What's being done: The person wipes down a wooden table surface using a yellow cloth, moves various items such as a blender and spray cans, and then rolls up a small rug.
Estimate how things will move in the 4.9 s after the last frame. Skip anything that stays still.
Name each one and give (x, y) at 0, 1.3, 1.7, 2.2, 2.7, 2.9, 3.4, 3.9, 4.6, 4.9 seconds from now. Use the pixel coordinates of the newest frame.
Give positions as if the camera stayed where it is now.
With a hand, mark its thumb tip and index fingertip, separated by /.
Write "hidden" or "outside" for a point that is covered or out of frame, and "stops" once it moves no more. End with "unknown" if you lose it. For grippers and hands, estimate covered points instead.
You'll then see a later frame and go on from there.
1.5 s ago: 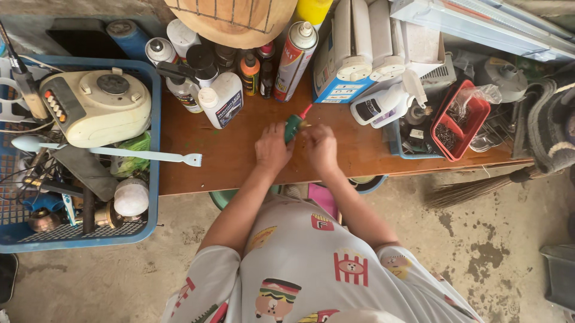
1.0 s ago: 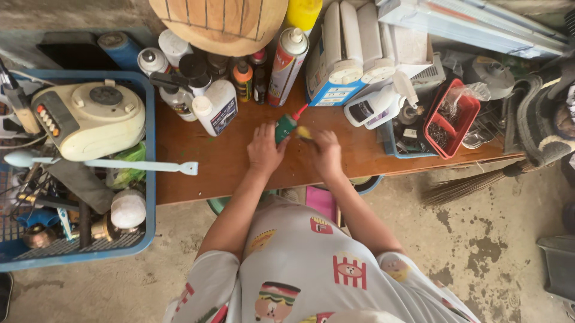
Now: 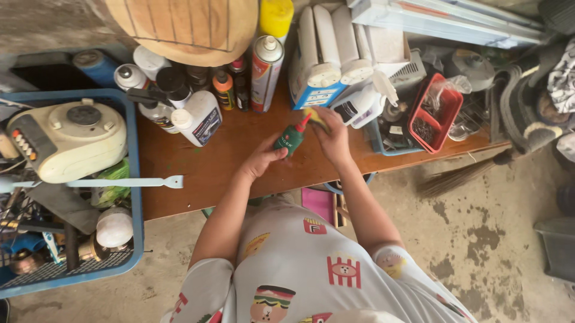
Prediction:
small green bottle with red nozzle: (290, 139) (287, 139) (269, 129) (236, 125) (229, 116) (217, 118) stops
yellow and black sponge: (314, 117) (311, 120) (292, 130) (261, 156) (301, 139) (268, 163) (336, 159) (302, 127) (354, 153) (341, 157)
white trigger spray bottle with dark label: (355, 107) (355, 107) (355, 107) (355, 107) (355, 107) (355, 107) (355, 107) (355, 107) (355, 107) (372, 102)
white bottle with purple label: (368, 115) (368, 115) (368, 115) (368, 115) (368, 115) (368, 115) (368, 115) (368, 115) (368, 115) (382, 113)
left hand: (285, 150)/(290, 137) (287, 151)/(284, 136) (272, 138)/(264, 125) (246, 133)/(228, 124) (239, 124)/(221, 124) (239, 135)/(220, 135) (288, 119)/(277, 102) (287, 117)/(283, 103) (331, 136)/(329, 114) (373, 115)/(363, 90)
right hand: (314, 129)/(312, 115) (316, 129)/(312, 117) (306, 140)/(297, 128) (276, 165)/(263, 152) (305, 150)/(302, 133) (277, 175)/(269, 158) (347, 163)/(338, 152) (297, 142)/(286, 127) (359, 154)/(362, 144) (359, 120)/(372, 113)

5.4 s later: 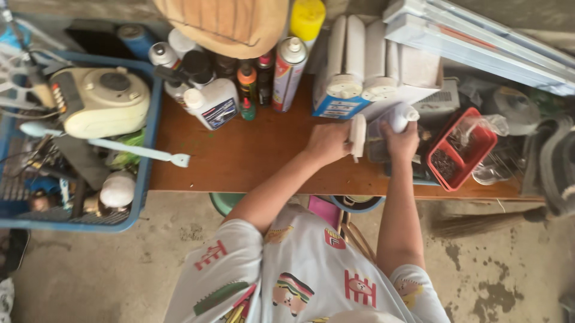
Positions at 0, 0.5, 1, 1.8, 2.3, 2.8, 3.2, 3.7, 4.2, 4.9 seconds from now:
yellow and black sponge: (339, 172) (312, 175) (206, 154) (299, 124) (300, 147) (374, 117) (338, 118) (376, 112) (366, 160) (335, 195)
white trigger spray bottle with dark label: (356, 138) (224, 131) (161, 98) (162, 111) stops
white bottle with purple label: (396, 118) (309, 142) (193, 121) (185, 106) stops
left hand: (358, 144)/(356, 128) (234, 131)/(225, 119) (165, 103)/(154, 93) (112, 104)/(87, 75) (229, 116)/(234, 95) (301, 123)/(308, 107) (329, 113)/(322, 89) (326, 106)/(314, 99) (317, 141)/(300, 116) (280, 190)/(278, 167)
right hand: (383, 123)/(404, 114) (308, 147)/(320, 140) (187, 124)/(197, 113) (321, 112)/(318, 112) (304, 166)/(301, 150) (367, 133)/(368, 120) (345, 130)/(339, 123) (368, 131)/(372, 111) (356, 179)/(360, 162) (322, 206)/(321, 199)

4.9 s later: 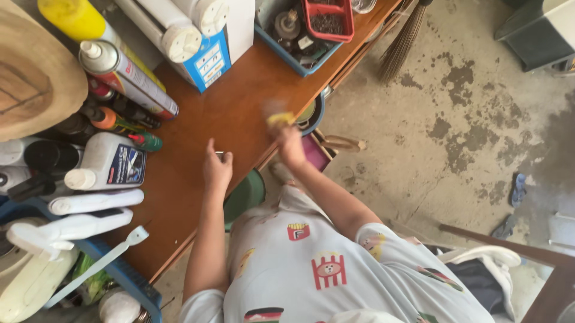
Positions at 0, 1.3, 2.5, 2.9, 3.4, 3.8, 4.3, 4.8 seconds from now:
yellow and black sponge: (279, 117) (397, 156) (409, 61) (419, 35) (404, 15) (388, 2) outside outside
red two-compartment tray of nails: (328, 15) (328, 15) (328, 15) (328, 15) outside outside outside (271, 38)
left hand: (231, 153)/(212, 138) (337, 135)/(343, 131) outside outside outside outside (284, 29)/(276, 33) (266, 86)/(260, 89)
right hand: (277, 135)/(271, 130) (408, 162)/(411, 147) (423, 60)/(420, 50) (433, 32)/(426, 23) (416, 8)/(406, 2) outside outside outside

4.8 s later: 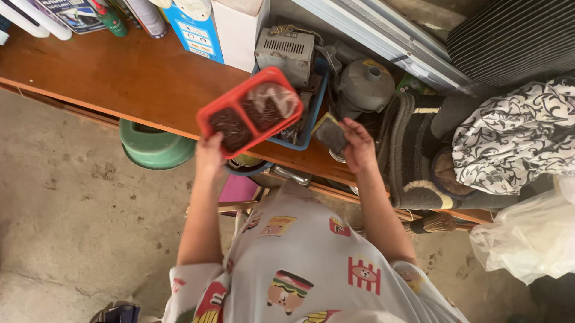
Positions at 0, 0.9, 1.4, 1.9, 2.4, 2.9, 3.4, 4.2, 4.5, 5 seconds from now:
yellow and black sponge: (330, 135) (311, 139) (300, 142) (312, 131) (314, 126) (325, 119) (340, 185) (348, 182) (361, 169) hidden
red two-compartment tray of nails: (250, 112) (210, 148) (203, 142) (215, 144) (273, 127) (276, 113) (292, 121) stops
dark tool part with white end: (273, 132) (273, 132) (279, 116) (304, 94) stops
left hand: (218, 136)/(218, 133) (174, 161)/(178, 152) (167, 160)/(171, 152) (176, 154)/(179, 144) (240, 114)/(241, 122) (243, 96)/(236, 107) (280, 144)/(279, 143) (356, 175)/(351, 172) (358, 180)/(353, 177) (374, 195)/(369, 192)
right hand: (347, 134)/(347, 122) (270, 117)/(268, 82) (291, 129)/(295, 107) (306, 107)/(322, 95) (309, 103)/(323, 88) (332, 103)/(343, 93) (352, 174)/(350, 174) (344, 187)/(348, 173) (355, 179)/(348, 167) (413, 191)/(411, 184)

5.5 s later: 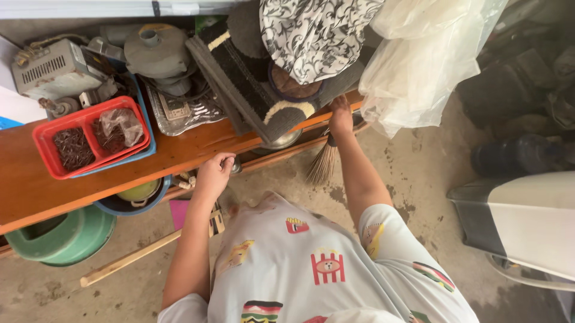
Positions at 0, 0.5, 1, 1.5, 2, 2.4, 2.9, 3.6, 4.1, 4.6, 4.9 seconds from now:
black and white patterned cloth: (314, 36) (314, 36) (314, 36) outside outside outside (335, 27) (275, 237) outside outside (275, 319)
translucent white plastic bag: (422, 61) (422, 61) (422, 61) (422, 61) (420, 18) outside outside (222, 187) outside (192, 304) (238, 229)
left hand: (232, 160)/(232, 157) (245, 126)/(246, 124) (289, 44)/(278, 18) outside outside outside (297, 31)/(271, 6) (268, 202)/(251, 199) outside outside outside
right hand: (337, 113)/(331, 102) (350, 102)/(350, 97) (403, 76)/(414, 68) outside (424, 19)/(429, 15) outside (430, 2)/outside (297, 201)/(261, 187) (287, 303)/(256, 305) (253, 280)/(229, 270) (263, 243)/(244, 222)

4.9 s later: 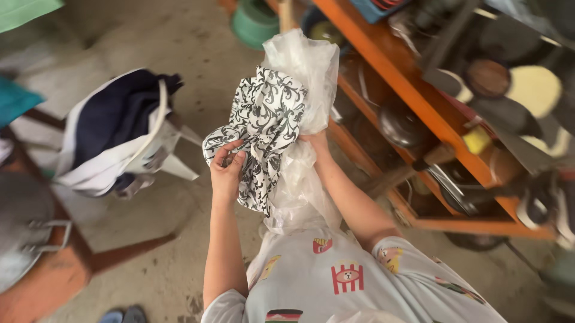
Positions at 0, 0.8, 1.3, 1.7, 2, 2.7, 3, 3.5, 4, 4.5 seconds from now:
yellow and black sponge: (476, 140) (476, 140) (476, 140) (476, 140) (476, 140) (476, 140) (476, 140) (476, 140) outside hidden
black and white patterned cloth: (259, 130) (174, 224) outside outside outside hidden hidden hidden hidden hidden
translucent white plastic bag: (305, 99) (178, 147) outside outside outside outside hidden hidden hidden hidden
left hand: (243, 152)/(240, 143) (179, 248)/(168, 243) outside outside outside (205, 228)/(202, 218) (359, 203)/(363, 193) (483, 214)/(483, 214) (498, 183)/(490, 184) (509, 168)/(493, 170)
right hand: (295, 130)/(305, 112) (213, 181)/(206, 160) outside outside outside (227, 207)/(221, 194) (386, 200)/(384, 186) (513, 251)/(511, 239) (552, 219)/(567, 216) (481, 178)/(487, 175)

